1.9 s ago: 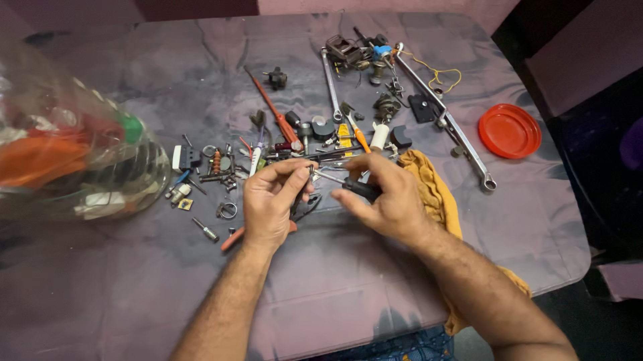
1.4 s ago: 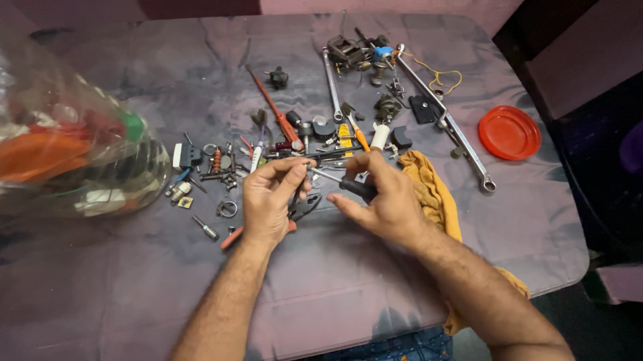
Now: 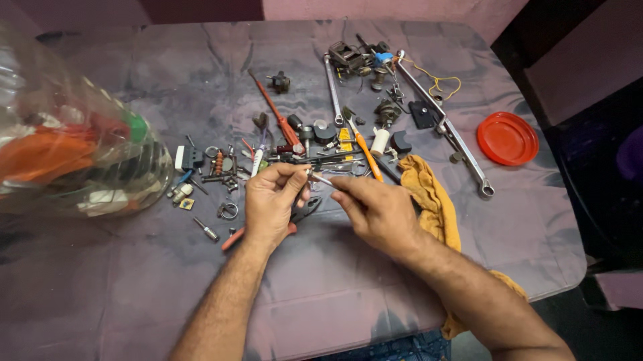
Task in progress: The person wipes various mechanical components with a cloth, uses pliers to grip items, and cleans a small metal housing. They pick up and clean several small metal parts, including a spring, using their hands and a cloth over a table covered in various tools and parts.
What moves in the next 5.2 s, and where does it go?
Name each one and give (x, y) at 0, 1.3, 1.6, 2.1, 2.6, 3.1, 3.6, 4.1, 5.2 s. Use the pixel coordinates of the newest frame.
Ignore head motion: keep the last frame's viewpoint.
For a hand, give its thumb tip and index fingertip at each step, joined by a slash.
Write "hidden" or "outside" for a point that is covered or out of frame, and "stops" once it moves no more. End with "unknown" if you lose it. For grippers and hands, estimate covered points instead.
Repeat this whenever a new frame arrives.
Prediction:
black-handled screwdriver: (334, 186) (333, 191) (333, 192) (336, 184) (329, 183) (324, 181) (334, 189) (343, 189) (363, 173)
left hand: (303, 173)/(308, 171) (302, 174)/(306, 175) (303, 174)/(306, 173) (305, 170)/(308, 173) (304, 170)/(307, 173) (300, 168)/(302, 174) (306, 172)/(309, 176) (299, 169)/(302, 164) (338, 186)/(336, 164)
right hand: (335, 195)/(333, 180) (334, 196)/(325, 187) (335, 194)/(323, 191) (336, 189)/(329, 179) (330, 196)/(326, 175) (347, 197)/(326, 177) (339, 190)/(329, 187) (329, 193)/(328, 174) (341, 174)/(345, 166)

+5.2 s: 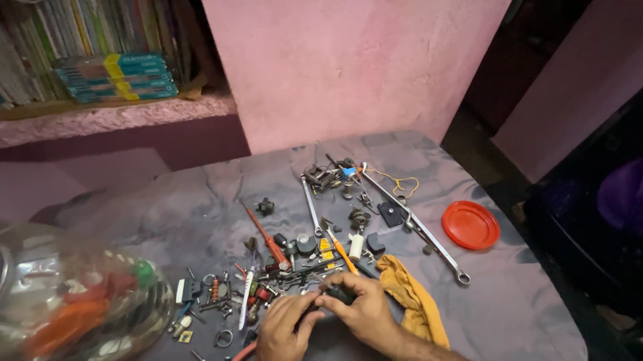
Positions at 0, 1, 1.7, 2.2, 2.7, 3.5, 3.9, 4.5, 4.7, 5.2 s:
black-handled screwdriver: (342, 295) hidden (322, 307) (350, 287) (318, 310) (321, 292) (326, 286) (331, 277) (325, 290) (326, 291)
small flat metal lever tool: hidden (292, 300) (289, 321) (288, 310) (293, 318) (286, 306) (298, 317) (302, 308) (307, 307) (299, 307)
left hand: (321, 311)/(315, 291) (289, 295)/(289, 285) (281, 298)/(292, 297) (265, 294)/(298, 295) (290, 302)/(307, 309) (303, 304)/(299, 289) (312, 316)/(307, 297) (308, 312)/(303, 298) (310, 311)/(306, 298) (316, 308)/(309, 291)
right hand: (320, 300)/(324, 290) (319, 311)/(299, 287) (321, 314)/(315, 295) (352, 272)/(349, 265) (328, 298)/(329, 294) (326, 297)/(319, 286) (338, 309)/(323, 293) (341, 278)/(338, 271) (330, 288)/(332, 286) (328, 290)/(321, 288)

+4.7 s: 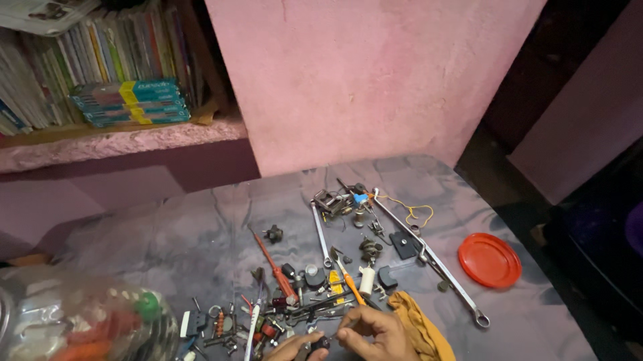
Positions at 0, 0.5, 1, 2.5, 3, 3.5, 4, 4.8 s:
black-handled screwdriver: (338, 335) (339, 343) (340, 353) outside outside outside stops
small flat metal lever tool: (318, 346) (309, 355) (289, 355) outside hidden hidden hidden outside
left hand: (321, 350)/(317, 336) (327, 358)/(320, 337) (296, 351)/(304, 331) outside/(294, 337) outside/(300, 338) outside/(304, 345) outside/(304, 344) (285, 350)/(290, 334)
right hand: (342, 334)/(344, 331) (341, 343)/(333, 339) outside/(331, 340) outside outside/(326, 359) outside outside outside/(347, 354)

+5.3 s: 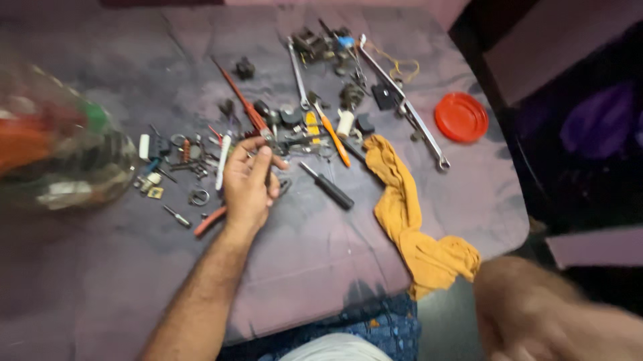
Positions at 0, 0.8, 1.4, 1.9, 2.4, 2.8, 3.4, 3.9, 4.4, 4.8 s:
small flat metal lever tool: (268, 165) (289, 160) (306, 172) (310, 171) (308, 161) (301, 175) (307, 163) (302, 169) (297, 175) (306, 182)
yellow-orange cloth: (409, 226) (407, 227) (420, 237) (427, 238) (416, 232) (413, 231) (414, 232) (418, 233) (425, 232) (381, 238)
left hand: (265, 150)/(266, 142) (288, 158)/(290, 137) (307, 176)/(310, 149) (312, 178)/(314, 148) (309, 172)/(309, 158) (297, 165)/(306, 172) (266, 161)/(303, 168) (267, 163)/(301, 173) (271, 162)/(300, 172) (276, 164)/(312, 181)
right hand: (434, 292)/(443, 283) (381, 168)/(396, 137) (325, 167)/(310, 144) (335, 164)/(322, 148) (347, 152)/(346, 135) (314, 180)/(305, 162) (314, 192)/(294, 178) (317, 187)/(301, 175) (338, 164)/(329, 147) (328, 171)/(326, 155)

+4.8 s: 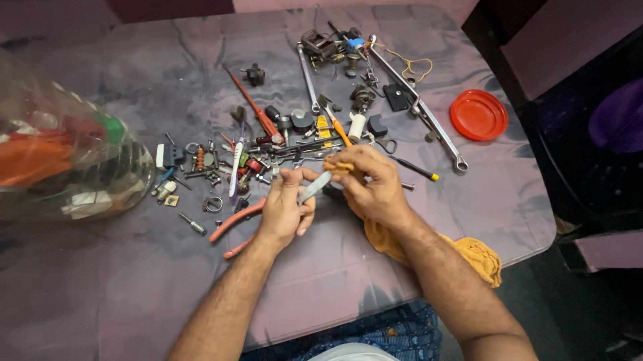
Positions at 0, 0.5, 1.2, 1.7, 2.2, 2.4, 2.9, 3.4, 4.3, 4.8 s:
small flat metal lever tool: (314, 187) (309, 173) (309, 178) (302, 177) (294, 179) (286, 177) (277, 170) (285, 172) (280, 161) (285, 161)
smaller silver ring spanner: (307, 78) (307, 78) (307, 78) (307, 78) (307, 78) (307, 78) (307, 78) (307, 78) (342, 141) (345, 146)
left hand: (284, 169)/(320, 185) (312, 175)/(320, 169) (305, 168)/(316, 157) (300, 167)/(312, 157) (289, 167)/(303, 174) (284, 163)/(297, 170) (269, 158)/(291, 164) (280, 161)/(298, 162) (280, 164)/(289, 152) (283, 166)/(293, 152)
right hand: (336, 175)/(335, 160) (335, 175)/(328, 187) (338, 177)/(328, 164) (345, 193)/(327, 183) (330, 193)/(329, 176) (339, 190)/(349, 188) (346, 193)/(356, 181) (317, 100)/(319, 92) (345, 145)/(337, 135) (343, 160)/(333, 141)

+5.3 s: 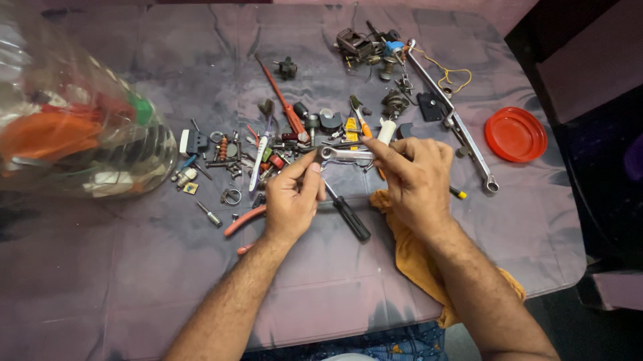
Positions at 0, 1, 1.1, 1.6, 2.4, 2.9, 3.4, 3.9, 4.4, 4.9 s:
small flat metal lever tool: (318, 161) (318, 168) (317, 168) (313, 167) (311, 163) (321, 172) (323, 173) (319, 168) (315, 159) (327, 160)
smaller silver ring spanner: (377, 156) (375, 163) (375, 164) (367, 170) (342, 197) (333, 212) (336, 201) (339, 194) (344, 188) (396, 154)
left hand: (318, 168)/(323, 150) (319, 171)/(325, 154) (319, 171)/(325, 153) (313, 170)/(319, 150) (309, 164)/(312, 143) (319, 168)/(319, 149) (316, 166)/(326, 147) (326, 180)/(316, 148) (323, 169)/(307, 138) (315, 171)/(327, 148)
right hand: (378, 163)/(366, 141) (376, 172)/(364, 152) (376, 173)/(364, 152) (366, 181)/(358, 160) (342, 197)/(324, 196) (331, 211)/(322, 223) (338, 200)/(331, 226) (347, 185)/(352, 220) (348, 191)/(343, 200) (396, 155)/(402, 144)

